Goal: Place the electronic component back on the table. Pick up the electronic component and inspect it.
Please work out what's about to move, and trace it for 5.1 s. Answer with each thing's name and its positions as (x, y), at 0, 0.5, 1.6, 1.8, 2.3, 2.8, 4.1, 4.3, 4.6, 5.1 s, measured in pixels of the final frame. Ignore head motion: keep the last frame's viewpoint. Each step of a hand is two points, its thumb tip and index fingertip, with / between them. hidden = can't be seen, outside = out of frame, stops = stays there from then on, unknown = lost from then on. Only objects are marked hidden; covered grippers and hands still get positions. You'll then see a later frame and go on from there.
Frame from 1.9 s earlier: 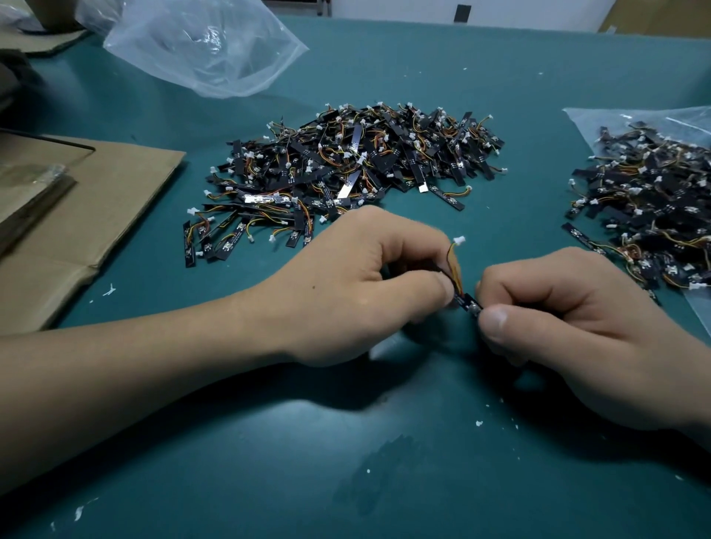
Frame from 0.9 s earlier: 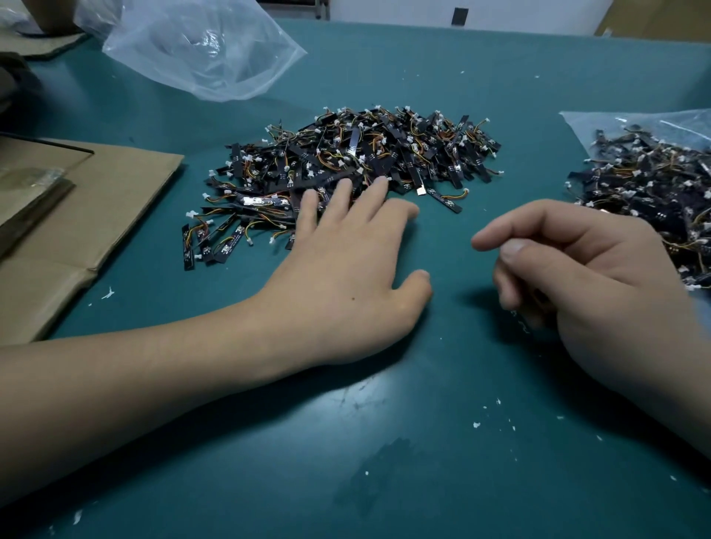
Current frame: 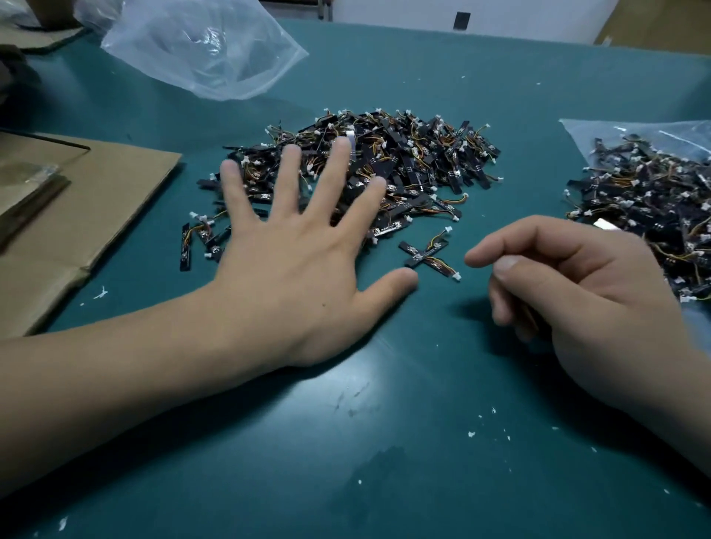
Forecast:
black circuit strip with wire lead: (427, 259) (427, 259) (449, 223) (474, 254) (464, 245) (460, 233) (468, 258) (467, 272) (469, 268) (462, 268)
left hand: (419, 264)/(381, 175) (375, 276)/(368, 178) (417, 231)/(433, 217) (461, 254)/(450, 270) (448, 239)/(426, 270) (446, 231)/(434, 264) (449, 259)/(454, 289) (447, 270)/(452, 300) (452, 265)/(454, 297) (448, 263)/(452, 295)
right hand: (498, 260)/(468, 267) (495, 265)/(467, 270) (473, 229)/(474, 233) (493, 249)/(486, 251) (472, 260)/(492, 253) (452, 275)/(450, 285) (487, 260)/(470, 291) (482, 262)/(473, 311) (485, 263)/(474, 306) (470, 266)/(468, 309)

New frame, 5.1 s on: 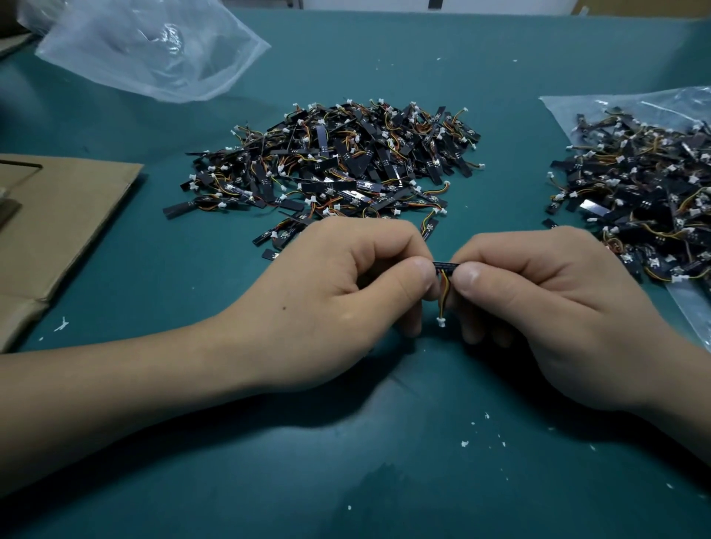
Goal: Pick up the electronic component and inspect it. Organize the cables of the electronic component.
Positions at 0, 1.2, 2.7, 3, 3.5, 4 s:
black circuit strip with wire lead: (443, 269) (452, 282) hidden hidden hidden hidden
black circuit strip with wire lead: (429, 228) (429, 228) (429, 228) (442, 252) hidden hidden
left hand: (428, 264)/(435, 298) (426, 271)/(424, 307) (420, 282)/(426, 288) (433, 294)/(424, 294) (425, 254)/(421, 257) (431, 257)/(431, 258)
right hand: (452, 265)/(452, 312) (462, 279)/(485, 344) (473, 242)/(462, 235) (445, 281)/(441, 278) (441, 261)/(440, 266) (453, 255)/(475, 289)

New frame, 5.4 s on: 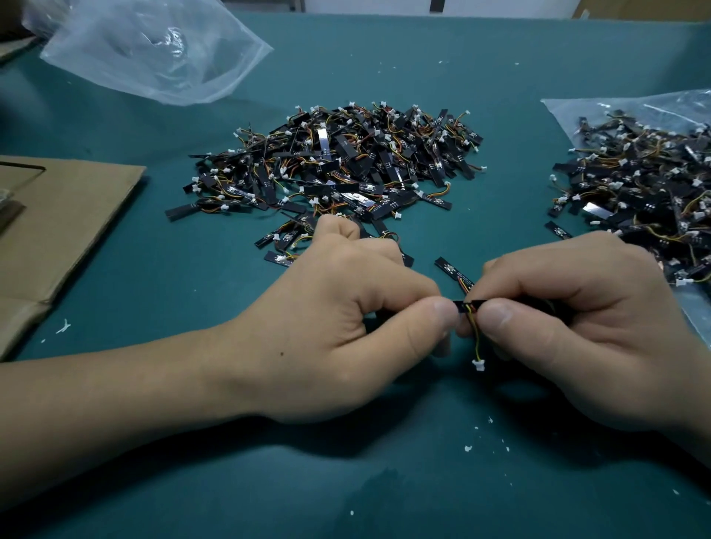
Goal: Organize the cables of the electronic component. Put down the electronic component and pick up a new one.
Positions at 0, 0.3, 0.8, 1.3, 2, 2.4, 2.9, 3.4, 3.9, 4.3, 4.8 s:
black circuit strip with wire lead: (465, 306) (462, 302) (458, 293) (456, 304) hidden hidden hidden hidden hidden hidden hidden
black circuit strip with wire lead: (455, 275) (455, 275) (455, 275) (455, 275) (455, 275) (451, 266) (454, 280) (461, 272) (468, 264) (459, 292) (462, 286)
left hand: (452, 291)/(436, 345) (459, 287)/(435, 335) (441, 282)/(418, 334) (435, 286)/(379, 330) (421, 269)/(449, 226) (419, 268)/(448, 253) (457, 274)/(435, 290) unknown

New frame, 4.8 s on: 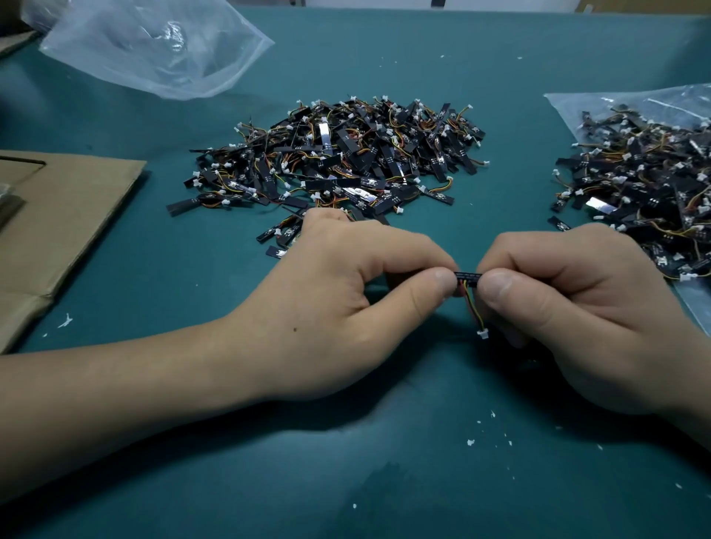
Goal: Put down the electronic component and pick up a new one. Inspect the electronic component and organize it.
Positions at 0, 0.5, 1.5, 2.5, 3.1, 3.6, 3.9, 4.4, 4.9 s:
black circuit strip with wire lead: (467, 279) (461, 287) (453, 291) (454, 291) (468, 273) (475, 266) (446, 274) (500, 202) hidden
left hand: (447, 268)/(453, 297) (449, 274)/(458, 299) (435, 275)/(441, 307) (438, 280)/(442, 309) (435, 277)/(440, 304) (439, 279)/(446, 299) (464, 291)/(446, 291) (426, 261)/(434, 165) (397, 253)/(433, 234)
right hand: (482, 270)/(498, 318) (476, 277)/(491, 323) (464, 286)/(476, 326) (466, 284)/(482, 330) (502, 250)/(500, 304) (488, 229)/(462, 213) (477, 249)/(466, 241) (514, 233)/(523, 293) (472, 259)/(452, 254)

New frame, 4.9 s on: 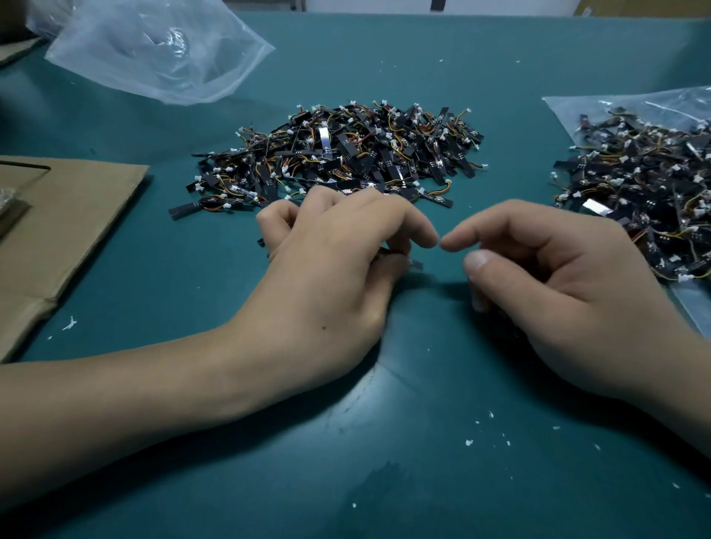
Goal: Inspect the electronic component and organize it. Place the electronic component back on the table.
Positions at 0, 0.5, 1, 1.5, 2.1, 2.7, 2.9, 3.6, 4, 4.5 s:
black circuit strip with wire lead: (402, 259) (437, 236) (429, 274) (454, 255) (448, 257) (471, 291) (463, 297) (458, 292) (457, 288) (453, 288)
left hand: (396, 256)/(431, 237) (437, 270)/(450, 223) (457, 287)/(442, 275) (434, 248)/(430, 264) (432, 249)/(424, 253) (445, 272)/(431, 312) (439, 277)/(418, 321) (435, 276)/(422, 320) (431, 275)/(428, 319) (429, 274)/(433, 313)
right hand: (469, 261)/(449, 257) (470, 248)/(474, 272) (470, 265)/(464, 288) (486, 250)/(482, 279) (481, 255)/(458, 300) (483, 281)/(496, 319) (473, 286)/(484, 329) (465, 284)/(474, 333) (465, 279)/(467, 329) (460, 284)/(466, 337)

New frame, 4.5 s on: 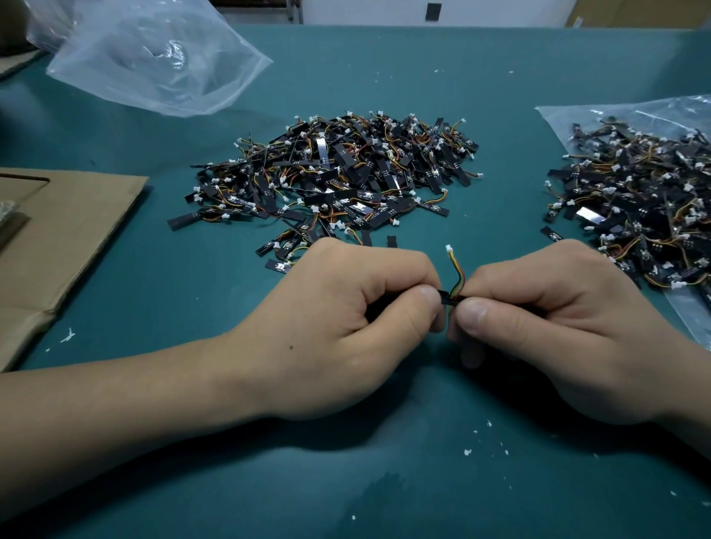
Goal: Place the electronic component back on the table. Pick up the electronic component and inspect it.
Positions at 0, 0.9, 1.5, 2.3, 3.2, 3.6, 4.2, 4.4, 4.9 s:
black circuit strip with wire lead: (392, 243) hidden hidden (440, 291) (455, 292) (457, 293) (450, 302) (443, 295) (451, 292)
left hand: (426, 284)/(430, 323) (389, 296)/(433, 231) (456, 331)/(472, 317) (456, 299)/(431, 285) (452, 305)/(442, 308) (443, 303)/(440, 302) (443, 306)/(419, 312) (450, 291)/(411, 306) (453, 286)/(447, 272)
right hand: (456, 294)/(463, 346) (520, 209)/(489, 207) (475, 297)/(426, 271) (443, 272)/(439, 280) (457, 287)/(470, 293) (461, 289)/(471, 298) (455, 294)/(469, 305) (452, 293)/(464, 303) (471, 289)/(503, 351)

